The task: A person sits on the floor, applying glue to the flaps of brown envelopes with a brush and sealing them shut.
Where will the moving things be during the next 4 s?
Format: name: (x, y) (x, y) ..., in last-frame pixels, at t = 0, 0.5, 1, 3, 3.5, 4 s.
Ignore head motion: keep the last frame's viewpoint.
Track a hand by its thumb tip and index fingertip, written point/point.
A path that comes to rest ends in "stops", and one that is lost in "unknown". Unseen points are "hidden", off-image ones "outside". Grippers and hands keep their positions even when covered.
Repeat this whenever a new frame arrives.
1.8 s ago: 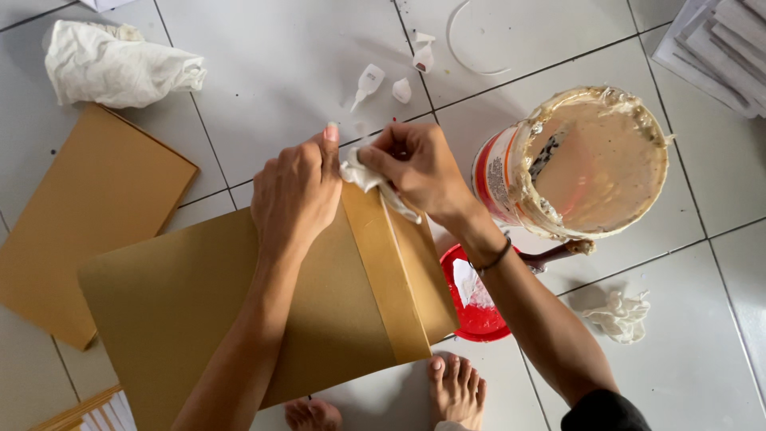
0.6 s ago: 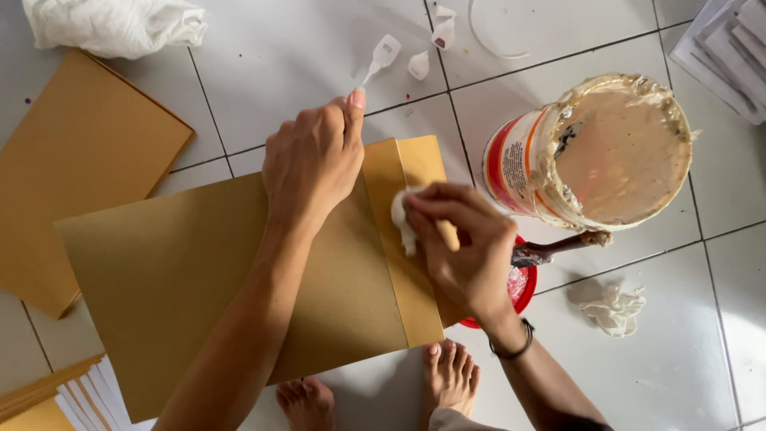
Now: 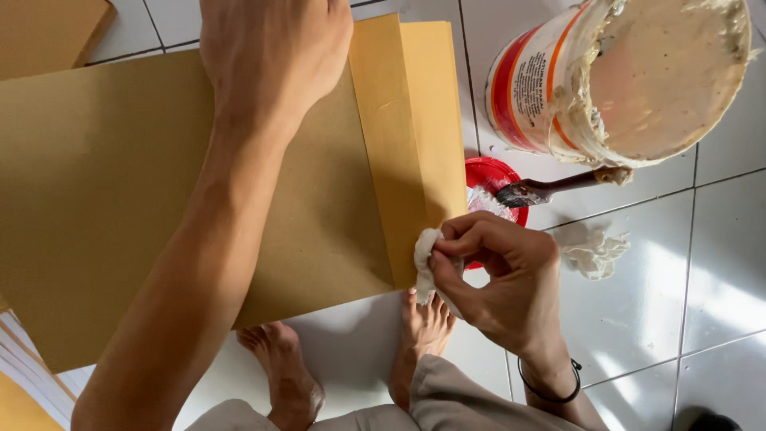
small white rag: (425, 261) (448, 282) (390, 299) hidden hidden hidden
brown paper-covered booklet: (203, 192) (197, 205) (186, 228) outside outside outside
right hand: (435, 262)/(445, 269) (457, 288)/(465, 274) (389, 304)/(392, 304) unknown

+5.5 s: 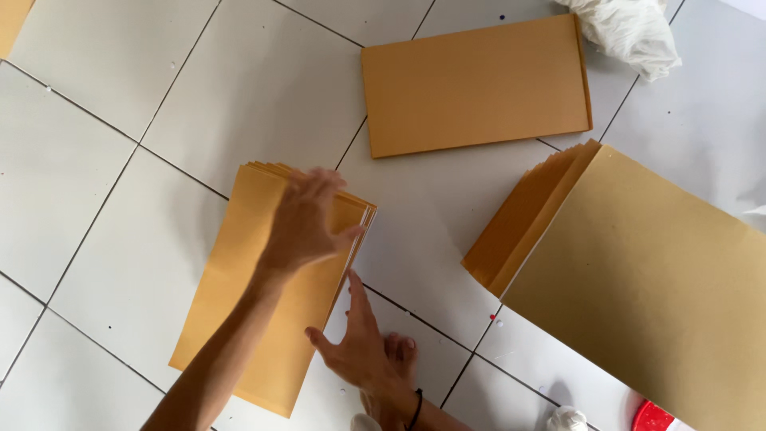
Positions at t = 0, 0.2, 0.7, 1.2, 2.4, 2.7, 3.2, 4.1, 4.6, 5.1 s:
brown paper-covered booklet: (273, 287) (270, 285) (278, 265) (290, 263) hidden hidden hidden hidden hidden hidden
brown paper-covered booklet: (652, 281) (652, 281) (652, 281) (652, 281) (590, 281) (636, 281) (641, 281) (644, 275) (653, 276) (653, 279)
left hand: (358, 236)/(340, 197) (366, 233)/(368, 212) (348, 208)/(332, 180) (260, 190)/(251, 226) outside outside outside outside outside outside
right hand: (311, 340)/(353, 280) (307, 351)/(348, 295) (310, 330)/(353, 283) (347, 284)/(334, 310) outside outside outside outside outside outside

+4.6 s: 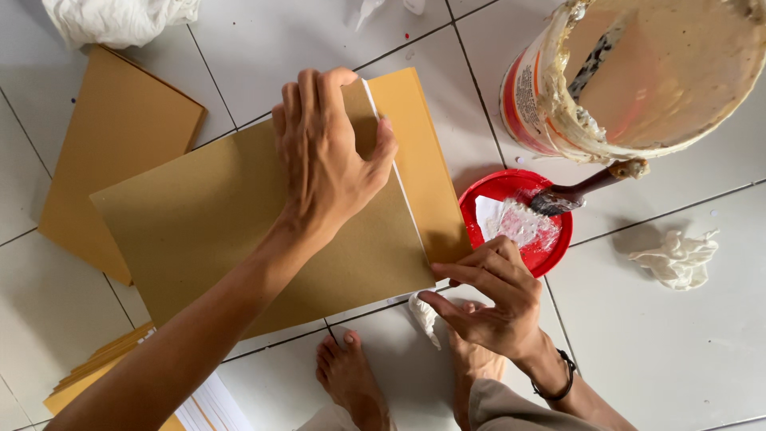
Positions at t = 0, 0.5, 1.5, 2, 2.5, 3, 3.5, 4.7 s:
dark-handled glue brush: (584, 188) (584, 188) (584, 188) (584, 188) (584, 188) (584, 188) (647, 238) (509, 183)
left hand: (385, 132)/(353, 91) (386, 133)/(356, 93) (382, 132)/(359, 94) (386, 131)/(357, 92) (386, 130)/(357, 95) (380, 118)/(355, 94) (350, 57)/(338, 99) (362, 42)/(341, 104)
right hand: (421, 301)/(437, 275) (431, 292)/(443, 270) (427, 293)/(437, 273) (425, 295)/(438, 277) (440, 256)/(455, 229) (562, 220)/(604, 200) (684, 241)/(679, 249) (562, 172)/(550, 180)

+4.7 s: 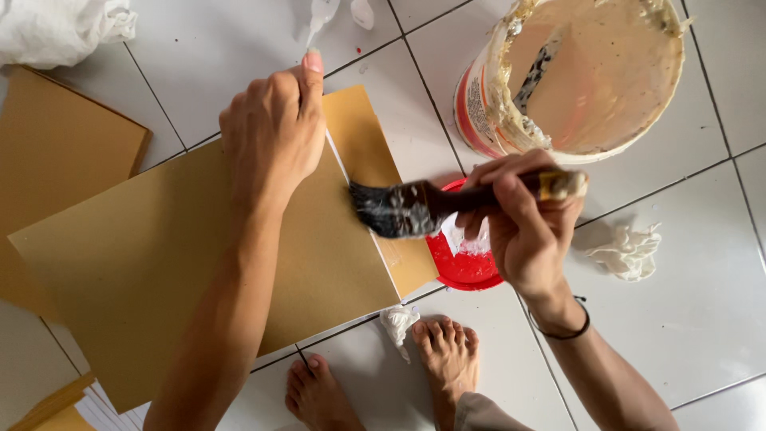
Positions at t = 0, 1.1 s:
dark-handled glue brush: (461, 200) (469, 185)
brown paper-covered booklet: (227, 245) (214, 258)

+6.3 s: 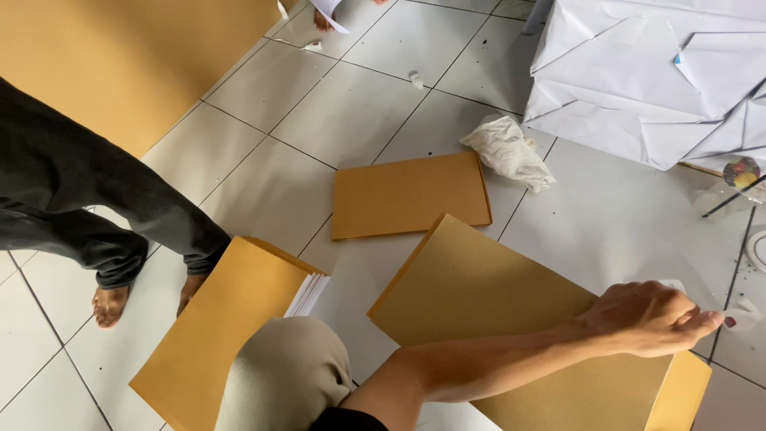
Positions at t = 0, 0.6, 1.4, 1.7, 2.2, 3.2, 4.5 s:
brown paper-covered booklet: (533, 341) (533, 341) (536, 345) (544, 351) (551, 344) (551, 344) (560, 346)
left hand: (720, 320)/(661, 333) (707, 327)/(658, 336) (679, 318)/(631, 332) (684, 318)/(649, 343) (687, 320)/(648, 346) (685, 320)/(646, 345) (684, 303)/(651, 330)
right hand: (683, 420)/(689, 425) outside outside outside outside outside outside

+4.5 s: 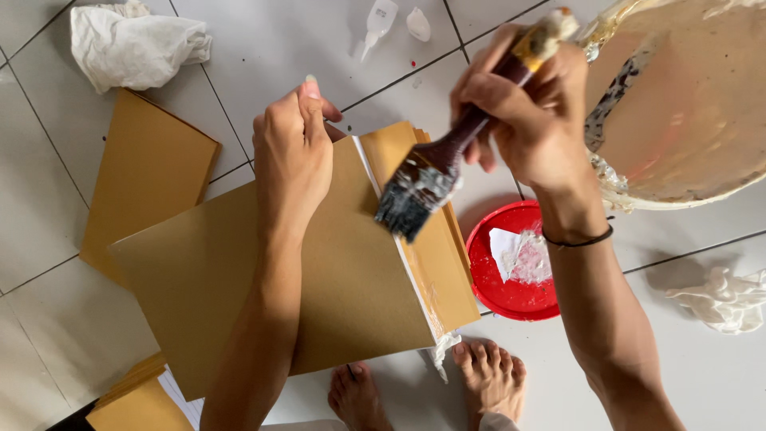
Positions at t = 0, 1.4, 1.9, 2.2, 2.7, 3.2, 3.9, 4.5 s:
dark-handled glue brush: (467, 129) (473, 89) (506, 143) (466, 193) (489, 130) (480, 179) (361, 213) (410, 426)
brown paper-covered booklet: (290, 257) (293, 258) (293, 261) (289, 257) (294, 257) (281, 262) (266, 277) (266, 277)
left hand: (308, 93)/(338, 137) (308, 89)/(337, 134) (309, 89)/(340, 132) (309, 87)/(340, 130) (312, 87)/(344, 135) (303, 91)/(338, 133) (279, 98)/(310, 110) (290, 66)/(305, 112)
right hand: (469, 79)/(476, 97) (509, 48)/(502, 63) (539, 116)/(548, 124) (494, 187)/(497, 195) (533, 115)/(534, 120) (519, 160)/(556, 175) (351, 182)/(374, 185) (417, 408)/outside

